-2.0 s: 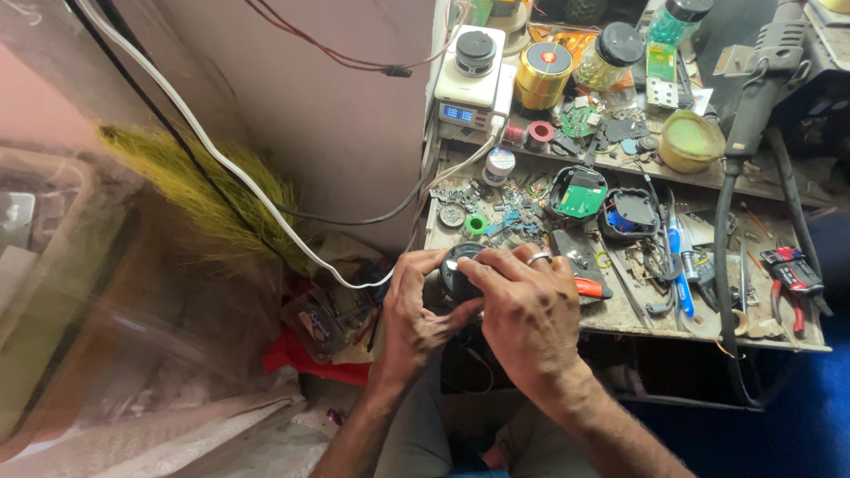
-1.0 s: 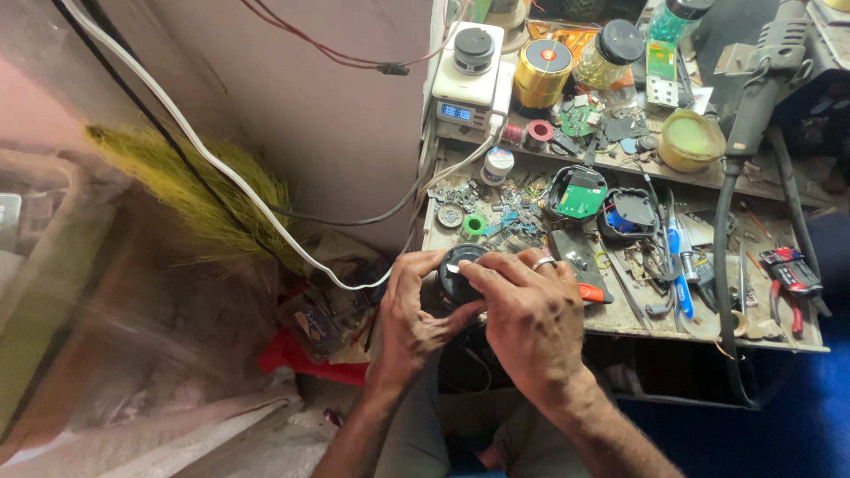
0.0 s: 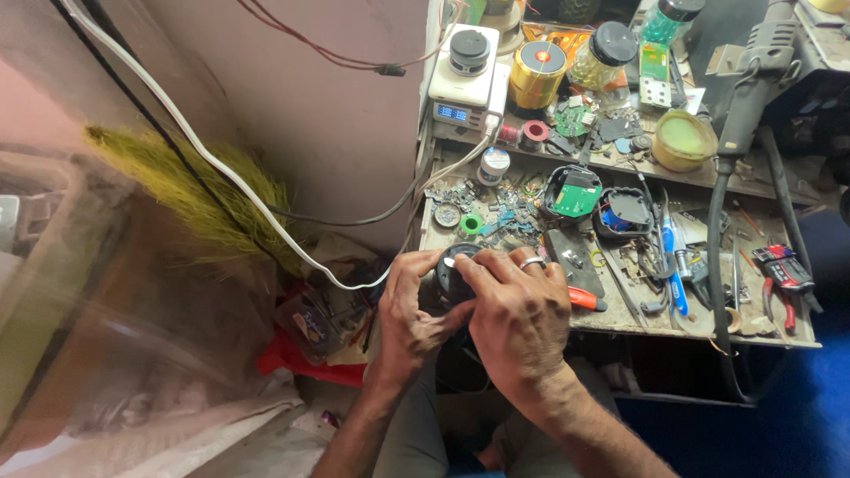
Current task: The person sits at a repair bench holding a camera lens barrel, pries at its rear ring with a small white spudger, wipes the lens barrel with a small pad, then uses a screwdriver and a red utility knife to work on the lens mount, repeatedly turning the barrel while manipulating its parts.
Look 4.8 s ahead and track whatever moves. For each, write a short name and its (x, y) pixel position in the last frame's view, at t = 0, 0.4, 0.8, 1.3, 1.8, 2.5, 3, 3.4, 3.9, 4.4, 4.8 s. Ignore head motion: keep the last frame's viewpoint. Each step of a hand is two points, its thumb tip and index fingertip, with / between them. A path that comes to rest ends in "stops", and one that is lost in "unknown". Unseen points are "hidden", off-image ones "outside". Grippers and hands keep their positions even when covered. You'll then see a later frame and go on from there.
black and silver cylindrical barrel: (457, 274) (456, 275) (457, 275) (455, 273) (455, 275) (469, 279) stops
red utility knife: (575, 296) (572, 306) (580, 302) (574, 299) (573, 311) (611, 318) (613, 320) (573, 290) (557, 283) (565, 291) (661, 348)
left hand: (480, 302)/(437, 255) (480, 305)/(437, 255) (480, 304)/(437, 253) (479, 302)/(437, 253) (479, 304)/(435, 255) (460, 265)/(444, 237) (463, 253)/(450, 250) (370, 312)/(376, 320) (432, 358)/(425, 289) (502, 303)/(456, 241) (498, 308)/(440, 234)
right hand: (477, 288)/(463, 257) (476, 290)/(463, 256) (480, 277)/(466, 261) (479, 280)/(462, 257) (477, 283)/(464, 255) (500, 276)/(497, 256) (497, 288)/(496, 271) (533, 276)/(533, 254) (556, 296)/(556, 270) (564, 304)/(563, 278) (545, 298)/(541, 276)

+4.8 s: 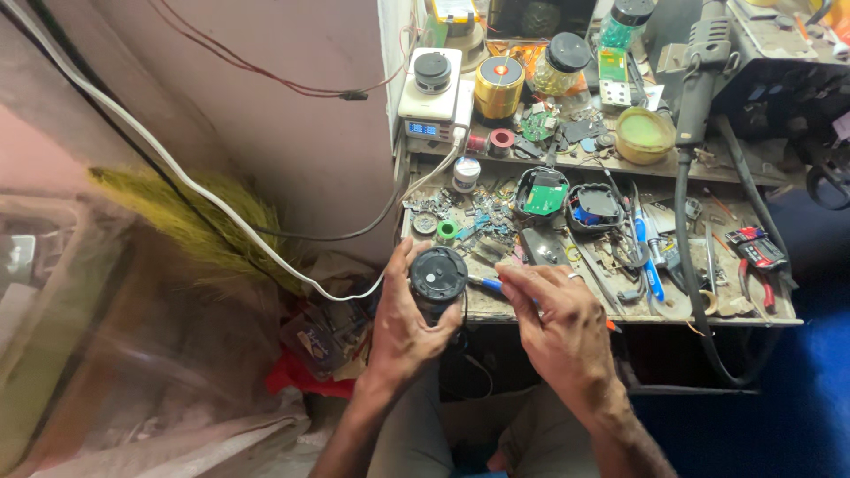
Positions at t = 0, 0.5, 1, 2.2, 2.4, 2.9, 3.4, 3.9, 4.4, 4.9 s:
red utility knife: (608, 324) (596, 318) (554, 303) (537, 277) (536, 276) (533, 282) (539, 289) (535, 286) stops
right hand: (502, 287)/(498, 268) (496, 282)/(490, 262) (455, 292)/(447, 273) (461, 295)/(432, 282) (461, 295)/(430, 283) (451, 294)/(427, 275) (453, 290)/(431, 276) (451, 296)/(426, 279) (448, 292)/(423, 274) (451, 296)/(424, 281)

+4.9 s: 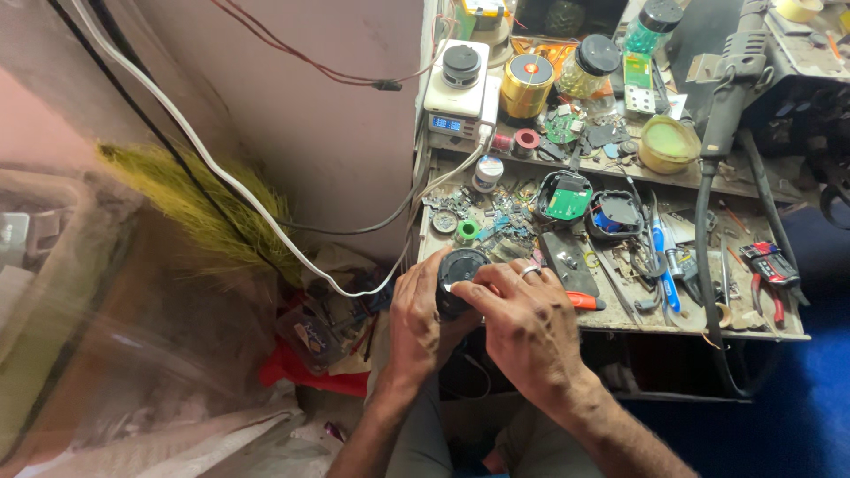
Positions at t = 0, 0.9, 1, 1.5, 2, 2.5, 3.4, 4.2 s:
red utility knife: (572, 299) (572, 295) (570, 295) (565, 309) (585, 315) (571, 310) (564, 330) (575, 328)
left hand: (482, 304)/(445, 246) (481, 303)/(445, 245) (481, 304)/(446, 246) (476, 304)/(443, 247) (481, 303)/(445, 247) (478, 303)/(441, 247) (467, 297)/(441, 248) (476, 297)/(443, 249)
right hand: (485, 302)/(458, 286) (483, 300)/(458, 286) (483, 299)/(457, 285) (475, 295)/(452, 277) (488, 293)/(469, 275) (477, 289)/(456, 277) (473, 298)/(455, 274) (471, 283)/(461, 271)

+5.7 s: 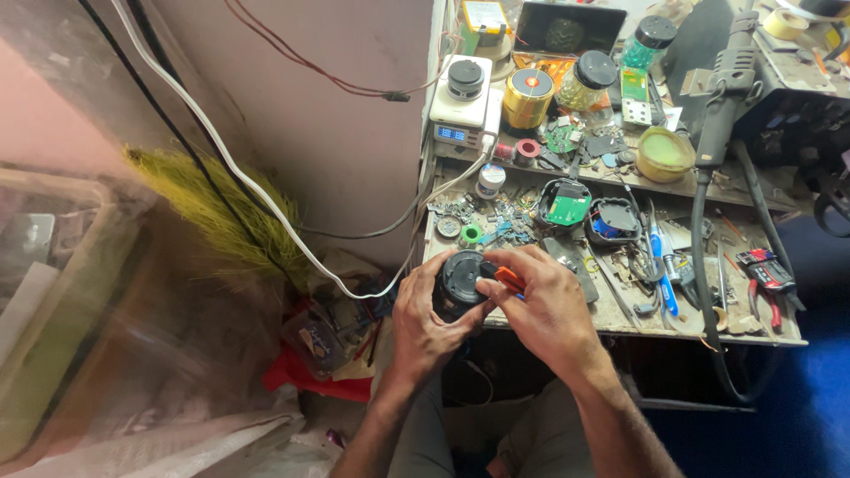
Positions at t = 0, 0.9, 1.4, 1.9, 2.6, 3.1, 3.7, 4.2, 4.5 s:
black and silver cylindrical barrel: (464, 284) (486, 293) (495, 299) (499, 303) (480, 296) (492, 311) (513, 334) stops
red utility knife: (510, 279) (551, 280) (562, 286) (564, 290) (541, 326) (543, 325) (565, 336) stops
left hand: (487, 305)/(447, 250) (503, 322)/(468, 261) (514, 326)/(481, 267) (515, 333)/(501, 264) (511, 307)/(452, 260) (526, 350)/(469, 258) (521, 381)/(506, 290) (524, 380)/(498, 287) (535, 380)/(501, 290)
right hand: (480, 285)/(486, 258) (513, 305)/(507, 258) (522, 310)/(513, 264) (522, 315)/(510, 271) (500, 370)/(519, 261) (503, 352)/(511, 266) (541, 381)/(514, 280) (533, 382)/(509, 288) (544, 383)/(508, 289)

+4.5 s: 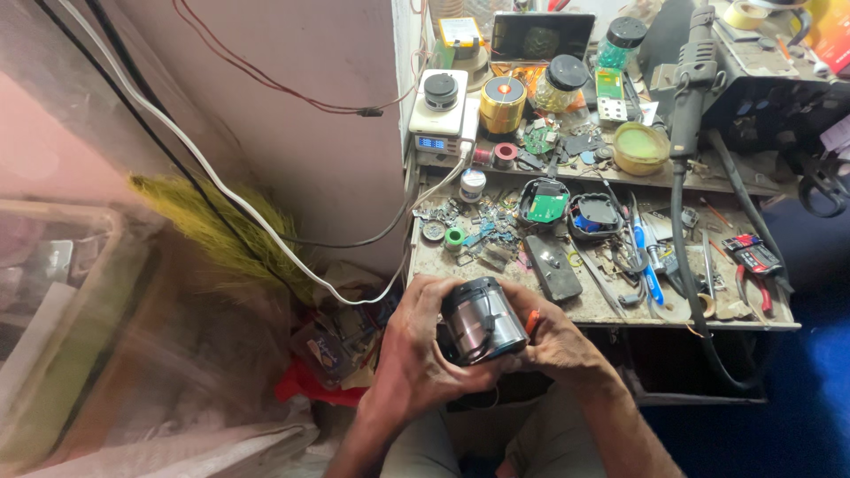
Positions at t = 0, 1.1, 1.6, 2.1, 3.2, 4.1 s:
black and silver cylindrical barrel: (482, 321) (471, 300) (508, 316) (536, 334) (500, 335) (508, 316)
red utility knife: (531, 323) (592, 260) (549, 302) (562, 332) (553, 339) (559, 330)
left hand: (500, 363)/(463, 280) (482, 330)/(458, 267) (491, 352)/(522, 311) (502, 398)/(541, 343) (490, 381)/(464, 356) (519, 394)/(508, 392)
right hand: (512, 367)/(483, 284) (589, 269)/(588, 253) (551, 307)/(512, 293) (548, 338)/(521, 313) (502, 352)/(524, 298) (519, 339)/(537, 286)

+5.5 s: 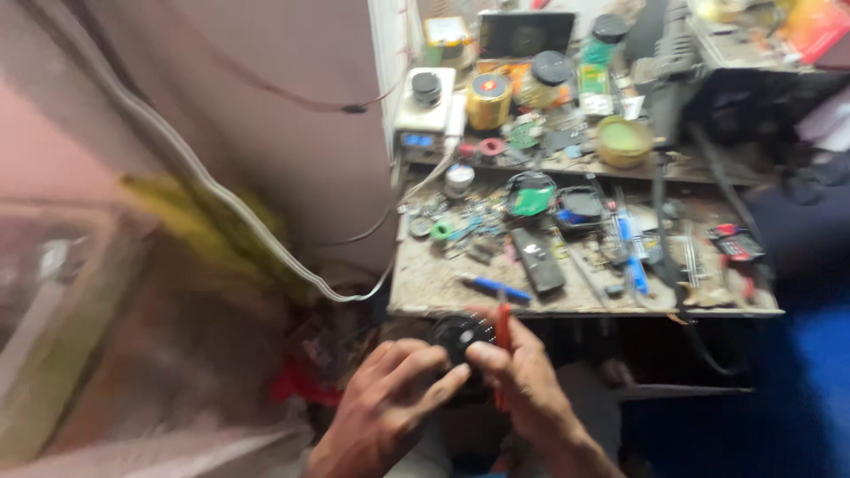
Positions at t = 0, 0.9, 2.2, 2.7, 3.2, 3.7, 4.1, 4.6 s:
black and silver cylindrical barrel: (465, 344) (497, 369) (502, 342) (496, 344) (503, 338) (481, 353) (495, 380) (516, 404)
red utility knife: (502, 343) (541, 361) (553, 351) (539, 348) (542, 341) (526, 357) (536, 369) (556, 388)
left hand: (430, 411)/(463, 371) (464, 402)/(470, 400) (478, 364)/(468, 363) (431, 351)/(423, 354) (338, 411)/(324, 378) (462, 399)/(465, 366) (479, 427)/(483, 406) (499, 427)/(491, 416)
right hand: (478, 350)/(469, 314) (516, 390)/(500, 341) (504, 367)/(531, 315) (510, 356)/(512, 313) (524, 344)/(509, 311) (494, 366)/(497, 325) (506, 393)/(504, 351) (542, 409)/(519, 378)

